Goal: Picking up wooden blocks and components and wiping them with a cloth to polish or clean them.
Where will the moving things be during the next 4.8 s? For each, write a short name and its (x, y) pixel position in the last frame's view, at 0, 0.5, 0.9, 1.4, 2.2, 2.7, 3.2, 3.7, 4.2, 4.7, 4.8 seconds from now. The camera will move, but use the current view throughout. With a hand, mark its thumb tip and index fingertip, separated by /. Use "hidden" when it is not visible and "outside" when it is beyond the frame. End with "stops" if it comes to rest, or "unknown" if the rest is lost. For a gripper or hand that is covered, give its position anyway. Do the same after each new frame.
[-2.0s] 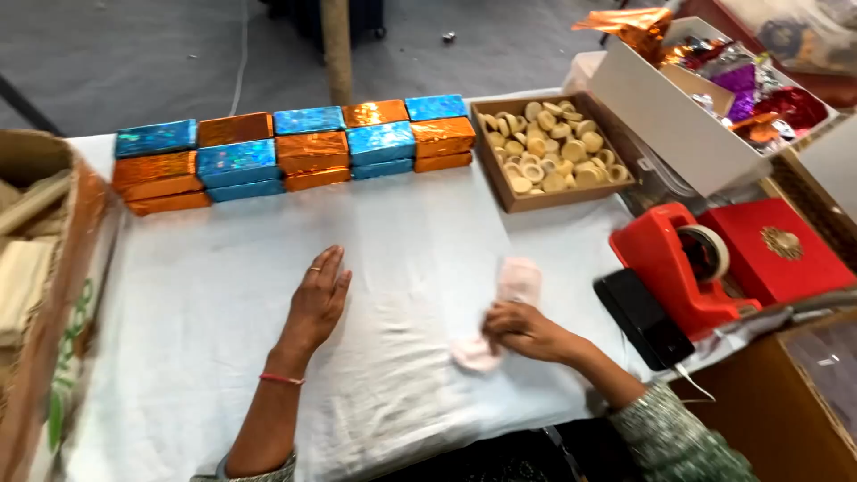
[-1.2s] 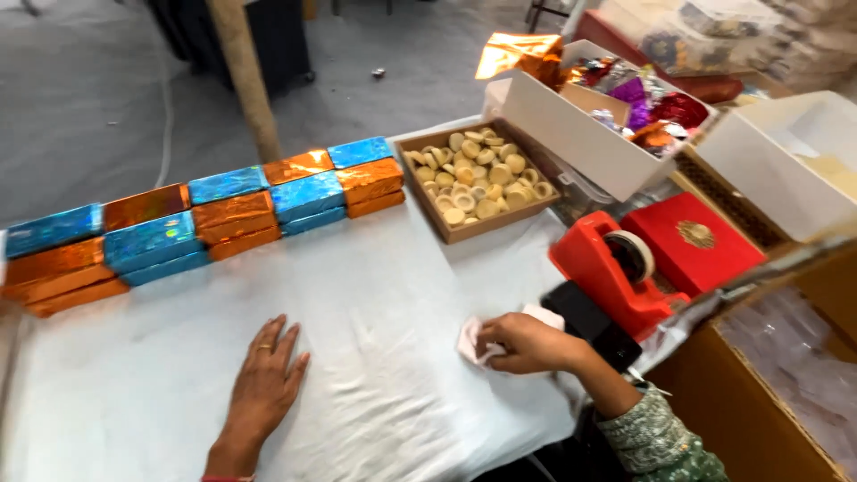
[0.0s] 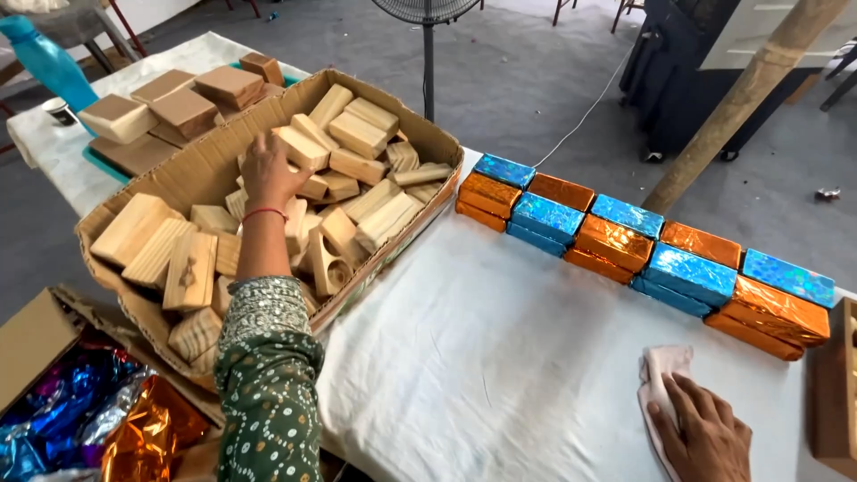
pale pink cloth: (664, 395) (662, 390) (662, 391) (688, 441) (663, 437) (653, 432) (675, 464) (614, 469) (628, 454) (593, 415) (601, 428)
wooden two-hole box with swivel lid: (358, 135) (358, 135) (356, 126) (617, 351) (606, 402) (619, 407) (621, 382) (592, 355) (605, 420) (583, 352) (601, 357)
left hand: (312, 171)/(273, 131) (387, 152)/(350, 103) (383, 146)/(341, 110) (618, 407)/(649, 313) (603, 453)/(622, 341) (607, 450)/(629, 341) (598, 401)/(616, 327) (578, 328)/(608, 338) (630, 388)/(644, 412) (609, 352)/(636, 367) (602, 344)/(632, 362)
right hand: (654, 411)/(669, 378) (654, 414)/(668, 383) (660, 404)/(662, 365) (696, 412)/(683, 387) (624, 401)/(627, 368) (635, 382)/(639, 353) (627, 414)/(668, 367) (602, 417)/(632, 392) (634, 415)/(627, 376) (590, 431)/(573, 404) (602, 427)/(584, 410)

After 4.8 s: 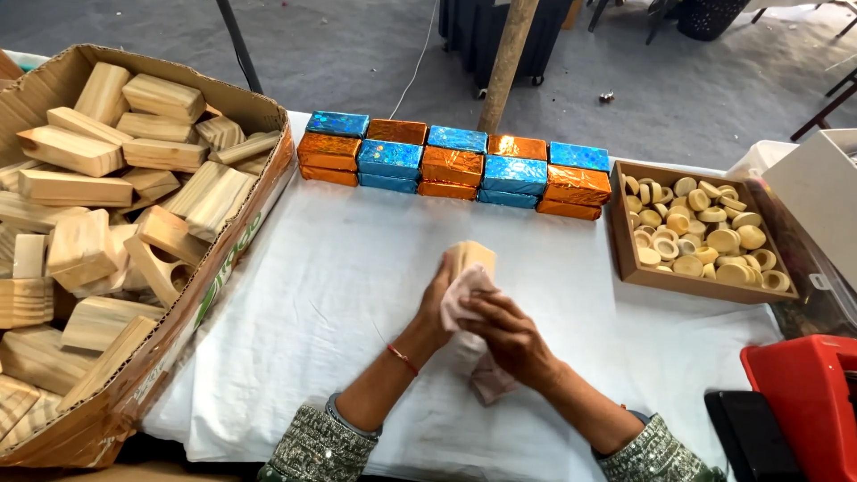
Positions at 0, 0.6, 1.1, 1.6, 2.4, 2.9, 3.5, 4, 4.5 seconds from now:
pale pink cloth: (477, 328) (502, 334) (502, 321) (486, 332) (483, 338) (499, 328) (490, 349) (496, 361) (485, 354)
wooden two-hole box with swivel lid: (473, 272) (467, 280) (462, 291) (466, 302) (472, 287) (473, 290) (492, 289) (478, 303) (479, 306)
left hand: (463, 258)/(493, 265) (445, 249)/(472, 254) (454, 260)/(481, 273) (430, 245)/(478, 238) (461, 255)/(487, 275) (456, 255)/(486, 272) (493, 284)/(490, 256) (477, 272)/(500, 280) (482, 275)/(499, 273)
right hand: (478, 327)/(459, 319) (516, 294)/(505, 273) (533, 297)/(519, 274) (481, 329)/(480, 297) (475, 310)/(474, 299) (513, 295)/(505, 279) (498, 307)/(497, 296) (496, 310)/(490, 302) (502, 308)/(494, 290)

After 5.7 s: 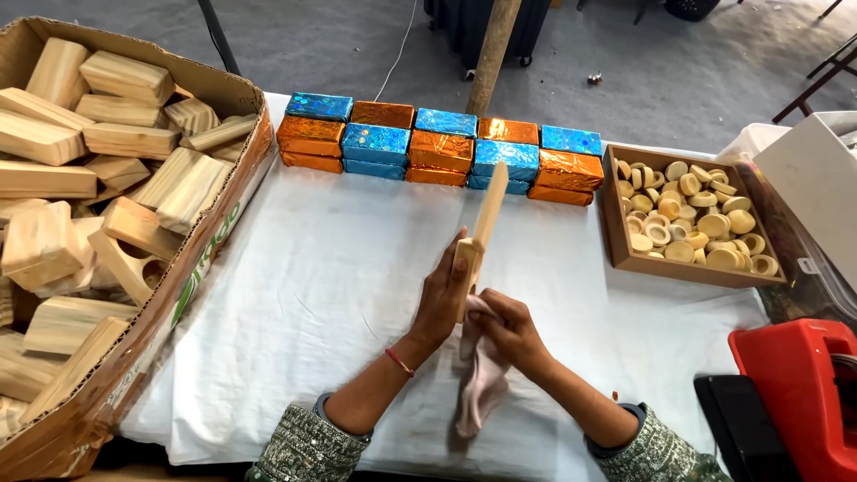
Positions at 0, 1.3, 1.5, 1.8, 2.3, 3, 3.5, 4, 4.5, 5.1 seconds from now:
pale pink cloth: (479, 368) (468, 361) (498, 341) (495, 338) (469, 347) (472, 353) (465, 357) (472, 365) (489, 351) (481, 355)
wooden two-hole box with swivel lid: (466, 277) (464, 284) (478, 303) (471, 294) (461, 277) (463, 278) (464, 280) (470, 283) (471, 297) (471, 299)
left hand: (462, 258)/(463, 229) (445, 253)/(471, 260) (470, 266)/(499, 278) (459, 258)/(487, 265) (441, 249)/(464, 248) (456, 252)/(464, 229) (452, 253)/(465, 234) (464, 261)/(482, 247) (473, 272)/(487, 260) (470, 270)/(483, 248)
right hand: (478, 311)/(465, 308) (475, 328)/(454, 308) (512, 289)/(497, 266) (514, 291)/(491, 272) (470, 327)/(455, 308) (478, 316)/(466, 290) (468, 324)/(459, 297) (462, 323)/(468, 305) (486, 300)/(484, 279) (490, 307)/(479, 288)

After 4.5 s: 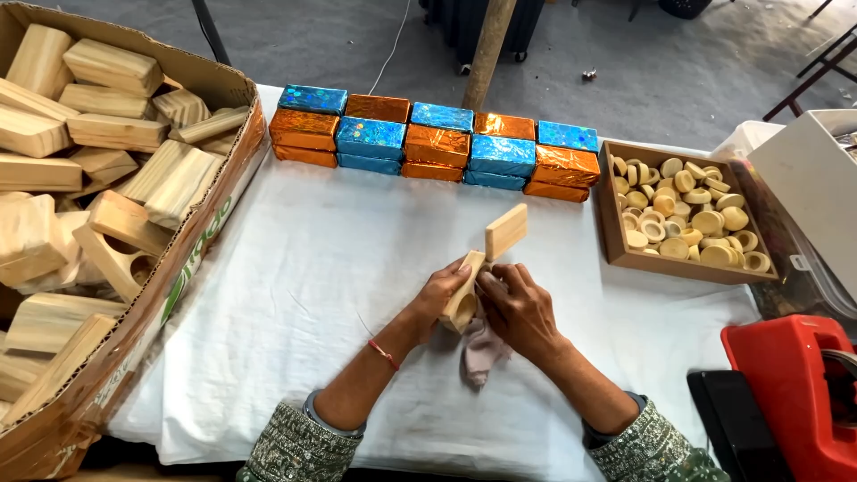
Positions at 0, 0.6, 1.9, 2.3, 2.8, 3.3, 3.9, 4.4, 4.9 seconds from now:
pale pink cloth: (482, 345) (473, 349) (472, 350) (504, 324) (503, 336) (498, 335) (486, 316) (491, 325) (475, 319)
wooden two-hole box with swivel lid: (465, 291) (464, 293) (476, 256) (477, 278) (479, 281) (474, 282) (463, 286) (464, 267) (466, 269)
left hand: (466, 266)/(481, 254) (463, 264)/(477, 242) (469, 275)/(482, 244) (464, 259)/(491, 274) (470, 264)/(491, 282) (465, 264)/(479, 286) (457, 259)/(480, 275) (446, 249)/(473, 264) (446, 252)/(475, 261)
right hand: (479, 294)/(477, 273) (483, 301)/(472, 282) (476, 305)/(480, 283) (513, 279)/(513, 251) (503, 283)/(495, 261) (504, 285)/(497, 272) (492, 287)/(478, 258) (502, 280)/(497, 249) (479, 296)/(465, 264)

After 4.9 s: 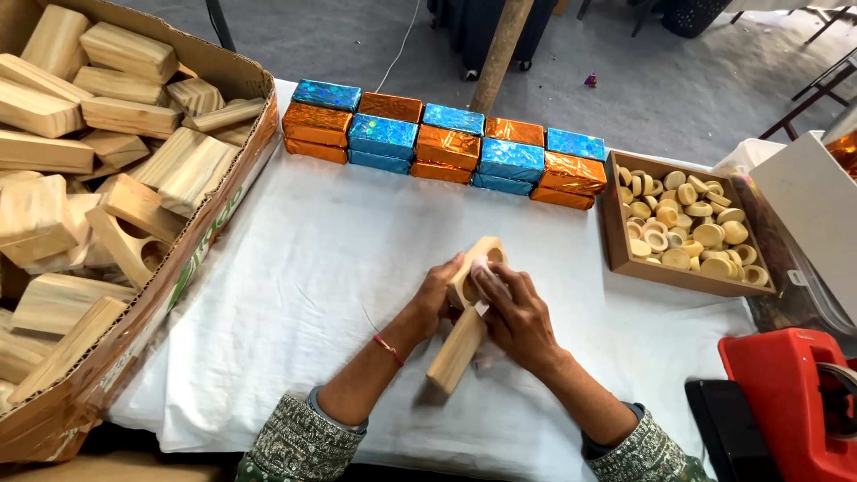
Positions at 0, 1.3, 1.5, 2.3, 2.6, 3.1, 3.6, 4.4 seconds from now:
pale pink cloth: (487, 321) (477, 322) (469, 338) (475, 333) (477, 340) (483, 335) (530, 297) (517, 288)
wooden two-hole box with swivel lid: (477, 272) (462, 250) (441, 236) (456, 242) (436, 232) (426, 239) (475, 254) (481, 267)
left hand: (459, 254)/(486, 264) (439, 241)/(467, 252) (414, 234)/(436, 231) (428, 233)/(455, 235) (404, 234)/(430, 231) (410, 238)/(432, 224) (472, 265)/(471, 240) (495, 286)/(483, 254)
right hand: (490, 298)/(480, 267) (486, 310)/(473, 284) (459, 353)/(430, 338) (475, 304)/(474, 273) (466, 306)/(466, 290) (473, 309)/(497, 261) (538, 258)/(566, 236) (519, 292)/(509, 264)

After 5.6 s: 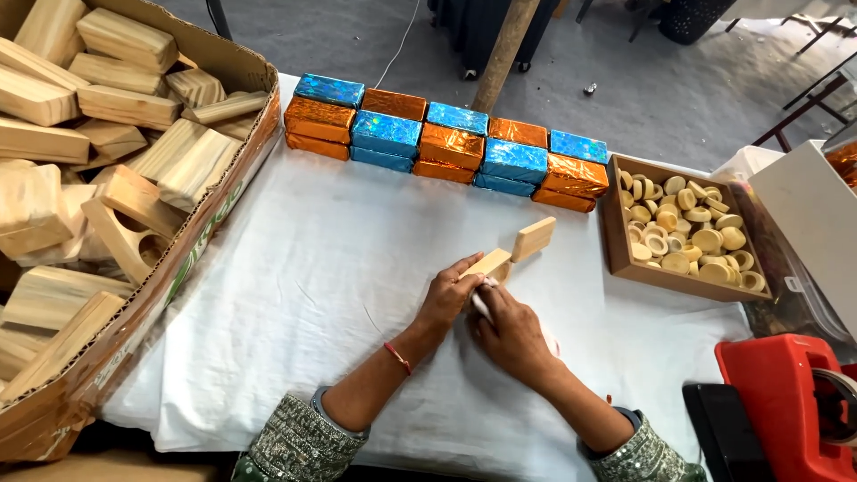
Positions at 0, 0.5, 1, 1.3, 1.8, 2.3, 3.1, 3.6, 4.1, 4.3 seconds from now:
pale pink cloth: (506, 319) (494, 336) (507, 335) (498, 337) (483, 330) (487, 315) (477, 327) (508, 316) (482, 324) (512, 316)
wooden two-hole box with swivel lid: (485, 272) (476, 275) (477, 277) (481, 276) (472, 274) (477, 279) (467, 265) (480, 266) (481, 264) (493, 279)
left hand: (478, 274)/(484, 255) (468, 263)/(471, 252) (477, 267)/(479, 255) (482, 269)/(482, 254) (451, 255)/(458, 250) (464, 263)/(479, 254) (452, 255)/(457, 240) (460, 263)/(472, 265) (459, 262)/(476, 265) (475, 270)/(490, 273)
right hand: (480, 319)/(478, 289) (494, 313)/(481, 294) (503, 301)/(488, 278) (500, 297)/(499, 272) (482, 307)/(480, 274) (492, 302)/(483, 263) (487, 315)/(478, 275) (518, 283)/(533, 244) (490, 307)/(484, 274) (531, 273)/(540, 241)

